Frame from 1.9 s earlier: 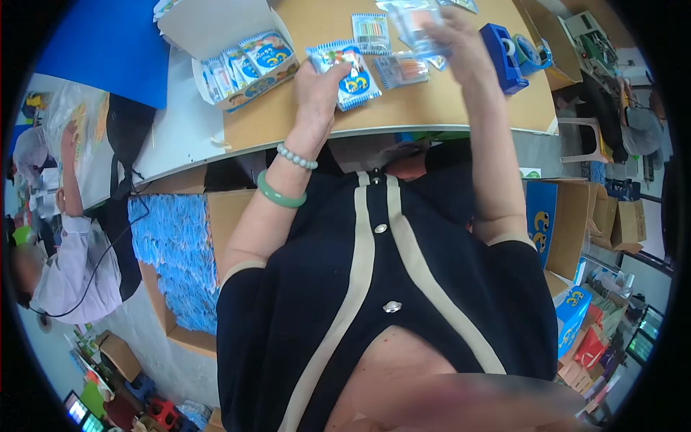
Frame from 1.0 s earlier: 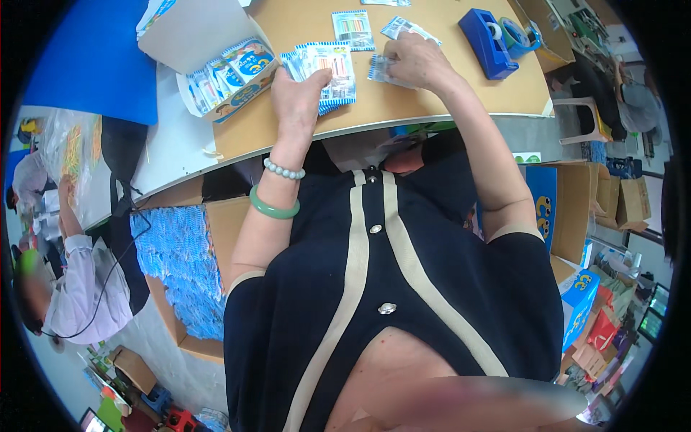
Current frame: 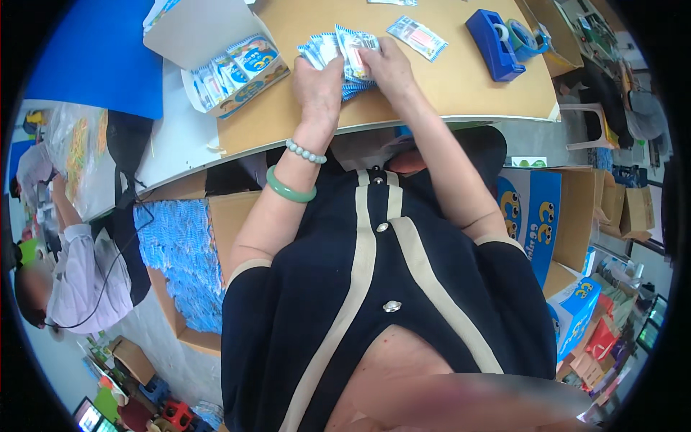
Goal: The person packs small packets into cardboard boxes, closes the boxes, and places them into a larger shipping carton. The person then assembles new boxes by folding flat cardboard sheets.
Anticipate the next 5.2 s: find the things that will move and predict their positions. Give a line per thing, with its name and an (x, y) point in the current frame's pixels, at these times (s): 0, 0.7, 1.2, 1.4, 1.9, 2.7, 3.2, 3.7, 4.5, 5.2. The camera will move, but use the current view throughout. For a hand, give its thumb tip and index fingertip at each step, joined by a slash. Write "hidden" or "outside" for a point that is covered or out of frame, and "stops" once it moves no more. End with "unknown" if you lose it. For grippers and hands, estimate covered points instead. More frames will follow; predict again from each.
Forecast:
bunch of blue and white packets: (338, 62) (344, 60) (355, 63) (355, 67) (353, 47) (364, 50) (362, 50) (362, 50) (364, 53) (234, 35)
small blue and white packet: (418, 38) (418, 38) outside outside (378, 41) (380, 42) (376, 41) (375, 45) hidden hidden
small blue and white packet: hidden hidden hidden hidden hidden outside outside (418, 5) (393, 54) hidden
left hand: (340, 55)/(330, 54) (357, 60)/(346, 51) (363, 65)/(340, 61) (361, 67)/(338, 62) (358, 45)/(332, 45) (370, 59)/(334, 47) (371, 60)/(336, 49) (371, 59)/(333, 47) (366, 54)/(339, 46) (238, 49)/(224, 47)
right hand: (359, 50)/(361, 53) (370, 56)/(374, 46) outside outside (375, 37)/(373, 37) outside (418, 4)/(424, 3) (418, 11)/(431, 10) (386, 56)/(379, 45) (243, 53)/(231, 40)

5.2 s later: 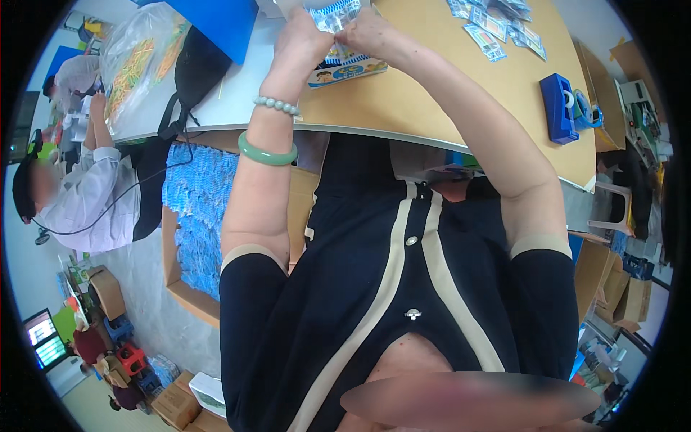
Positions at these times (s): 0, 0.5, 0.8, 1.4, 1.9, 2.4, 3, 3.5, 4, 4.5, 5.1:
white and blue printed candy box: (343, 58) (343, 58) (343, 58) (342, 47) (335, 46) (336, 41) (337, 44) (382, 54) (409, 74) stops
bunch of blue and white packets: (335, 18) (336, 20) (336, 26) (341, 34) (332, 33) (332, 33) hidden hidden hidden hidden hidden
left hand: (337, 32)/(321, 25) (327, 24)/(301, 27) (327, 31)/(311, 34) (323, 43)/(313, 34) (335, 63)/(325, 53) (359, 70)/(356, 58) (283, 63)/(279, 57) (357, 52)/(343, 34) (385, 43)/(381, 30) (381, 46)/(379, 31) (377, 49)/(387, 36)
right hand: (335, 38)/(326, 21) (338, 37)/(354, 6) (336, 40)/(355, 23) (358, 45)/(370, 24) (369, 45)/(373, 39) (380, 55)/(383, 53) (334, 60)/(322, 37) (410, 27)/(404, 27) (439, 59)/(437, 51) (433, 60)/(431, 38) (440, 71)/(428, 54)

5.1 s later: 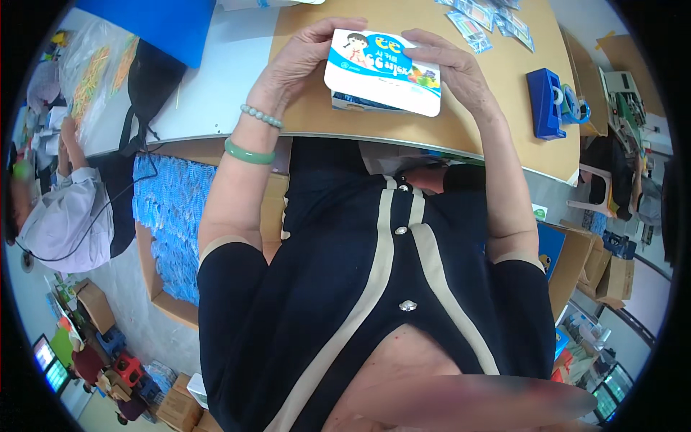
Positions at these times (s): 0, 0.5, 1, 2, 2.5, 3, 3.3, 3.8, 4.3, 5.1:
left hand: (350, 41)/(362, 25) (337, 68)/(366, 44) (346, 84)/(360, 57) (347, 90)/(372, 62) (345, 93)/(372, 63) (371, 90)/(381, 56) (373, 90)/(380, 53) (371, 96)/(387, 61) (352, 94)/(365, 69) (353, 86)/(367, 65)
right hand: (422, 65)/(408, 46) (441, 64)/(422, 37) (429, 100)/(411, 63) (424, 97)/(401, 68) (410, 124)/(399, 75) (403, 96)/(389, 61) (408, 90)/(398, 63) (405, 93)/(399, 67) stops

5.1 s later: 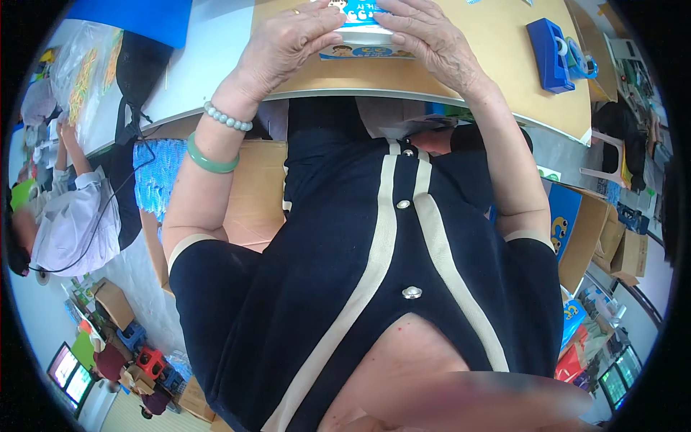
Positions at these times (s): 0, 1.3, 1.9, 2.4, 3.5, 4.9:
white and blue printed candy box: (362, 28) (369, 8) (375, 9) stops
left hand: (334, 39)/(346, 17) (378, 45)/(372, 2) (394, 36)/(377, 1) (391, 34)/(377, 2) (397, 35)/(392, 31) (407, 29)/(397, 24)
right hand: (393, 41)/(381, 19) (423, 47)/(420, 25) (560, 72)/(558, 71) (566, 88)/(566, 88) (400, 18)/(404, 27) (408, 36)/(410, 42)

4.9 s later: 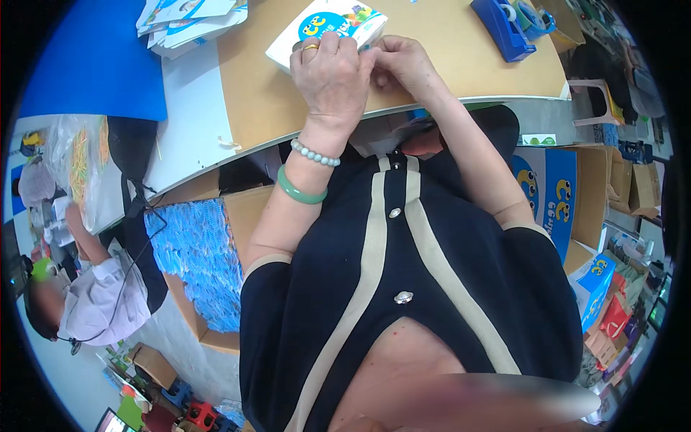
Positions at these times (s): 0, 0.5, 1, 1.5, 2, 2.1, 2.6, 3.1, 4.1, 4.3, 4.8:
white and blue printed candy box: (327, 37) (311, 57) (458, 80) (587, 206) (541, 207) (533, 205) (528, 206) (515, 211) hidden hidden hidden
large blue shipping carton: (556, 203) (556, 203) (556, 203) (556, 203) (569, 195) (570, 192) (581, 187) (578, 206) stops
flat printed cardboard box blank: hidden hidden hidden hidden hidden hidden hidden hidden outside outside (271, 42)
flat printed cardboard box blank: hidden hidden hidden hidden hidden hidden hidden hidden hidden (228, 31) (295, 104)
left hand: (361, 51)/(351, 50) (320, 72)/(307, 64) (429, 91)/(414, 48) (556, 177)/(574, 184) (549, 183)/(561, 184) (548, 184)/(560, 184) (548, 190)/(562, 188) (525, 152)/(538, 153) (226, 20)/(225, 13) (202, 36)/(203, 31) (273, 108)/(271, 91)
right hand: (366, 56)/(369, 60) (293, 69)/(291, 36) (462, 117)/(465, 74) (589, 217)/(598, 210) (534, 209)/(550, 191) (527, 212)/(543, 191) (523, 212)/(538, 195) (503, 223)/(505, 219) (580, 120)/(577, 110) (505, 81)/(499, 69) (363, 17)/(362, 23)

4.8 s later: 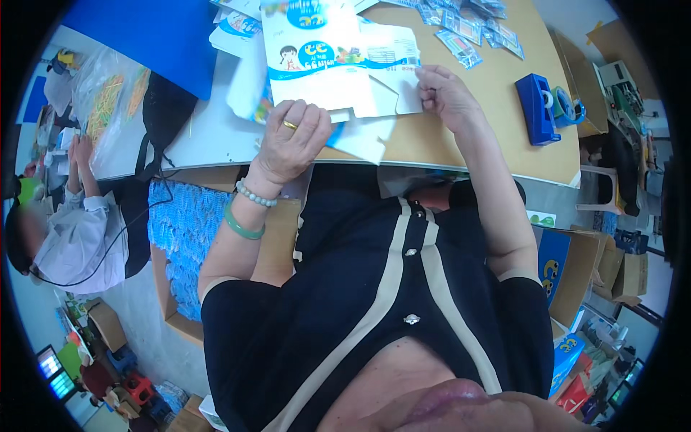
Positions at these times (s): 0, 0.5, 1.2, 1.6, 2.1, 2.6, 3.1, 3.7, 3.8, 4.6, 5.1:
flat printed cardboard box blank: (335, 65) (452, 71) (505, 83) (455, 89) (460, 115) (469, 112) (461, 96) (484, 78) (460, 44) (440, 103) (450, 124)
flat printed cardboard box blank: (340, 132) (329, 121) outside outside stops
flat printed cardboard box blank: (250, 92) (353, 62) (337, 61) (296, 82) stops
left hand: (319, 128)/(323, 112) (330, 154)/(325, 124) (208, 9)/outside (287, 30)/(283, 8) (413, 71)/(411, 59) (388, 52)/(402, 47) (450, 76)/(447, 52) (465, 122)/(460, 80) (461, 111)/(449, 72) (384, 51)/(372, 29) (434, 50)/(430, 23)
right hand: (420, 69)/(416, 73) (509, 99)/(505, 93) (525, 133)/(515, 119) (510, 132)/(511, 130) (522, 149)/(522, 143) (538, 136)/(546, 113) (512, 114)/(507, 96) (499, 135)/(513, 113) (438, 145)/(458, 108) (483, 110)/(500, 83) (484, 160)/(484, 122)

